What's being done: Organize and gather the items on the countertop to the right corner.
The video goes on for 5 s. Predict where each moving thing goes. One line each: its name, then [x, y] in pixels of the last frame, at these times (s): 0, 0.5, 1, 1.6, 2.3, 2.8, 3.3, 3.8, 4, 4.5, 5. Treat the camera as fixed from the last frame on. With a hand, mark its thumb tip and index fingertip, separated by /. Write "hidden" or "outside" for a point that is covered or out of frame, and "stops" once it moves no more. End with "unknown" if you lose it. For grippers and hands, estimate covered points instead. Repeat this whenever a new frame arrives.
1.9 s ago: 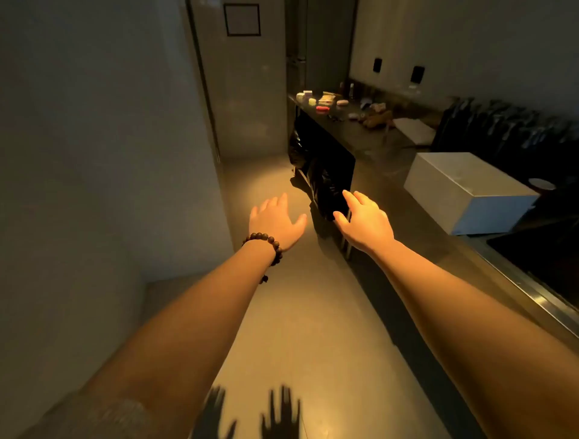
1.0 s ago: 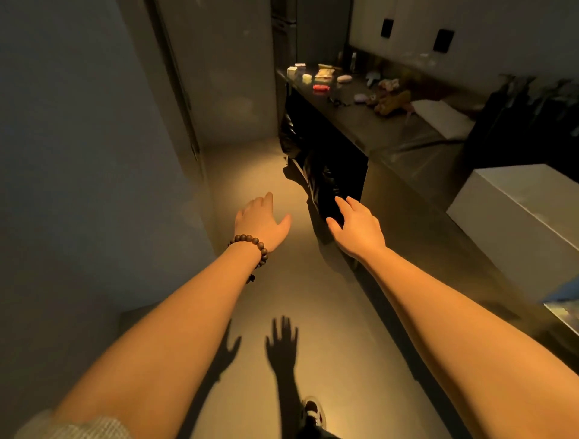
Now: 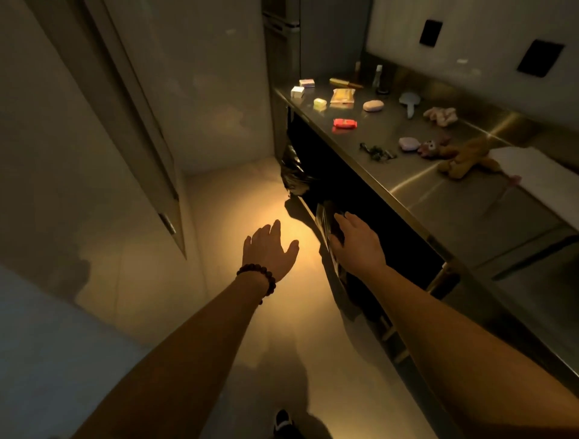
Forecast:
red snack packet: [345, 124] [345, 124] [345, 124] [345, 124] [345, 124] [348, 125] [361, 115] [404, 115] [408, 123] [410, 131] [411, 140]
small yellow case: [319, 104] [319, 104] [319, 104] [319, 104] [322, 105] [324, 106] [345, 96] [396, 99] [401, 111] [399, 113] [404, 115]
blue hairbrush: [410, 101] [410, 101] [410, 101] [410, 101] [410, 101] [410, 101] [410, 101] [410, 101] [410, 101] [409, 100] [431, 111]
pale pink scrunchie: [441, 116] [441, 116] [441, 116] [441, 116] [441, 116] [441, 116] [441, 116] [441, 116] [441, 116] [441, 116] [457, 117]
left hand: [294, 238]/[276, 218] [297, 171]/[287, 158] [330, 105]/[324, 95] [345, 97]/[345, 91] [336, 94]/[343, 88] [322, 107]/[328, 102] [344, 95]/[349, 91] [395, 97]/[398, 95] [402, 106]/[408, 104] [400, 107]/[407, 93] [417, 115]/[429, 104]
right hand: [329, 235]/[338, 214] [320, 167]/[328, 152] [347, 108]/[354, 101] [365, 103]/[375, 99] [350, 102]/[363, 98] [340, 115]/[360, 121] [353, 111]/[364, 106] [399, 107]/[407, 104] [404, 115]/[409, 113] [408, 108]/[416, 107] [436, 125]/[438, 127]

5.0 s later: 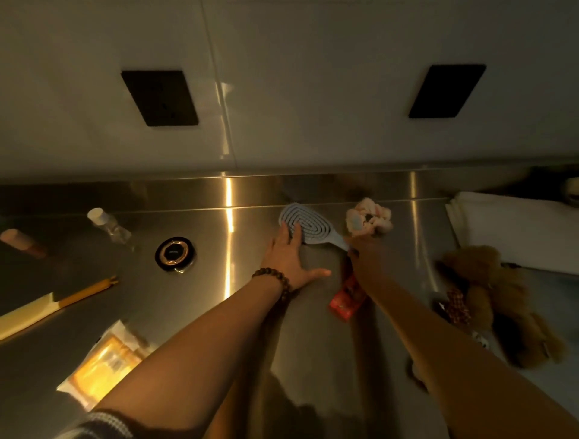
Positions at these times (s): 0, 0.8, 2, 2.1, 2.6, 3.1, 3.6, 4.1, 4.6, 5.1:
red snack packet: [347, 300] [344, 275] [355, 263] stops
small yellow case: [290, 273] [317, 271] [325, 257] stops
blue hairbrush: [315, 229] [333, 229] stops
dark keychain with strap: outside outside outside outside outside [474, 314] [411, 229] [402, 228] [418, 239] [418, 239]
round lilac case: [438, 361] [438, 361] [438, 361] [438, 361] [444, 371] [397, 306] [318, 244] [312, 249] [302, 251] [302, 251]
small big-eyed plush toy: [463, 319] [463, 319] [463, 319] [463, 319] [463, 319] [463, 319] [463, 319] [463, 319] [465, 337] [424, 285]
brown teddy bear: [500, 299] [500, 299] [500, 299] [500, 299] [500, 299] [500, 299] [500, 299] [500, 299] [484, 288] [479, 275]
left hand: [329, 270]/[296, 220] [318, 281]/[316, 261] outside outside [477, 417]/[440, 337] [419, 325]/[396, 277] [335, 255]/[314, 230] [329, 254]/[310, 233] [483, 365]/[473, 296] [439, 299]/[433, 266]
right hand: [351, 248]/[346, 242] [329, 293]/[349, 256] outside outside [529, 411]/[514, 399] [482, 286]/[474, 278] [426, 208]/[418, 205] [405, 227]/[398, 217] [490, 304]/[496, 276] [496, 299]/[499, 267]

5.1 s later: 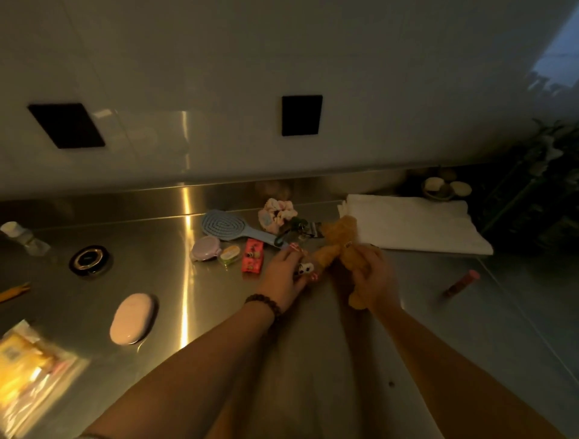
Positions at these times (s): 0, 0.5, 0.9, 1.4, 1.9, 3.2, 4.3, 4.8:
small big-eyed plush toy: [305, 267] [278, 257] [267, 259] stops
brown teddy bear: [346, 254] [315, 249] [316, 250] [311, 251] [314, 251] [322, 237] stops
red lip gloss tube: [463, 283] [463, 283] [448, 275] [428, 266] [325, 191] [311, 195] stops
pink oval case: [132, 319] [132, 319] [132, 319] [132, 319] [132, 319] [132, 319] [170, 286] [237, 226]
yellow item in clear bag: [29, 373] [29, 373] [29, 373] [29, 373] [29, 373] [29, 373] [115, 306] [173, 243]
left hand: [308, 274]/[304, 248] [285, 272]/[278, 241] [332, 279]/[321, 237] [329, 287]/[319, 243] [319, 282]/[316, 240] [221, 275]/[207, 252] [138, 325]/[128, 283] [198, 272]/[187, 230]
right hand: [354, 270]/[355, 245] [312, 262]/[318, 235] [435, 272]/[462, 248] [430, 266]/[426, 249] [323, 194]/[320, 184] [239, 250]/[241, 231] [149, 305]/[169, 263] [229, 232]/[239, 234]

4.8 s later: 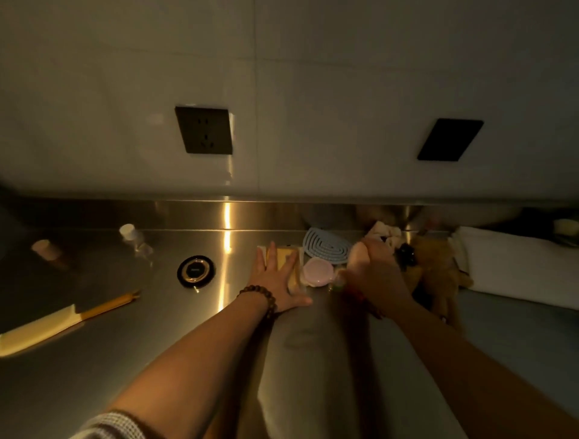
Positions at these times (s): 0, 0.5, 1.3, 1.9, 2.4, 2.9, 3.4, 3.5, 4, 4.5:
pink oval case: [358, 256] [336, 238] [348, 230] [353, 231] stops
yellow item in clear bag: [282, 264] [296, 260] [294, 246] stops
white square charger: outside outside outside outside outside outside outside outside [158, 329] [163, 332]
printed tissue pack: outside outside outside outside outside outside outside [2, 411] [221, 304] [227, 310]
left hand: [310, 301]/[293, 250] [318, 290]/[302, 241] [310, 267]/[293, 233] [278, 266]/[259, 236] [62, 407]/[15, 382] outside outside outside [186, 342]/[157, 317] [184, 339]/[147, 321]
right hand: [351, 262]/[359, 265] [335, 254]/[337, 223] [348, 245]/[351, 224] [301, 256]/[306, 231] [150, 367]/[141, 340] outside outside outside [213, 318]/[224, 290] [219, 322]/[235, 291]

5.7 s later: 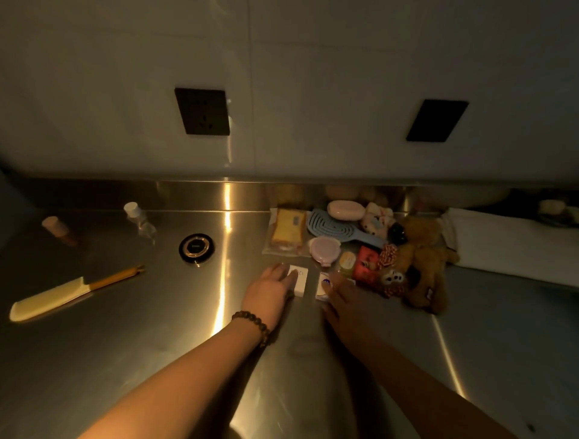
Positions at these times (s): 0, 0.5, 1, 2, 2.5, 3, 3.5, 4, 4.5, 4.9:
white square charger: [297, 280] [303, 267] stops
cream comb with wooden handle: [74, 291] [74, 291] [79, 291] [298, 228] [316, 234] [320, 230] [311, 228] stops
round black compact: [196, 247] [196, 247] [194, 249] [372, 218] [348, 231] stops
small pink-capped cosmetic bottle: [57, 228] [57, 228] [57, 228] [57, 228] [57, 228] [57, 228] [57, 228] [56, 227] [136, 211] [299, 218]
small clear bottle with white cap: [139, 218] [139, 218] [139, 218] [139, 218] [139, 218] [139, 218] [139, 218] [136, 215] [186, 220] [331, 229]
left hand: [291, 286]/[298, 263] [277, 272]/[275, 246] [121, 279]/[103, 258] [332, 232]/[332, 229] [331, 257]/[300, 210] [337, 259]/[311, 215] [171, 241]/[159, 230] [79, 234]/[34, 219] [148, 220]/[139, 211] [307, 232]/[302, 215]
right hand: [324, 306]/[326, 282] [300, 285]/[310, 253] [185, 264]/[184, 230] [363, 235]/[375, 209] [343, 241]/[345, 218] [340, 238]/[349, 215] [209, 240]/[206, 214] [137, 227]/[125, 201] [181, 224]/[181, 208] [327, 230]/[330, 205]

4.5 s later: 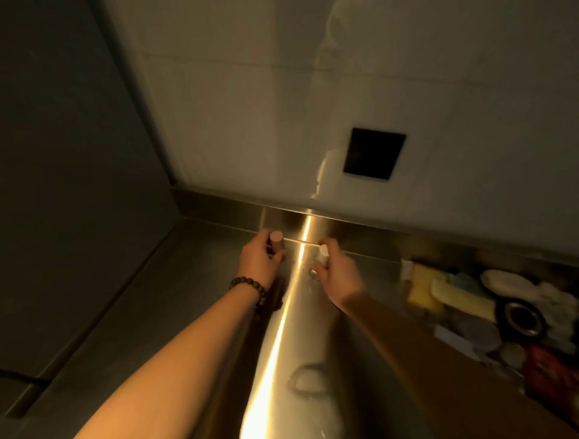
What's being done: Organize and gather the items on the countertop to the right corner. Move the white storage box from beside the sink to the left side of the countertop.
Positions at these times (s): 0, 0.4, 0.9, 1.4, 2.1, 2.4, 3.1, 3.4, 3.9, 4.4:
small pink-capped cosmetic bottle: [276, 242] [485, 302] outside outside outside outside outside outside hidden hidden
small clear bottle with white cap: [320, 260] [531, 327] outside outside outside outside outside outside outside hidden
left hand: [284, 252]/[278, 242] [492, 321]/[489, 298] outside outside outside outside outside outside unknown
right hand: [314, 262]/[317, 246] [520, 325]/[530, 293] outside outside outside outside outside outside unknown

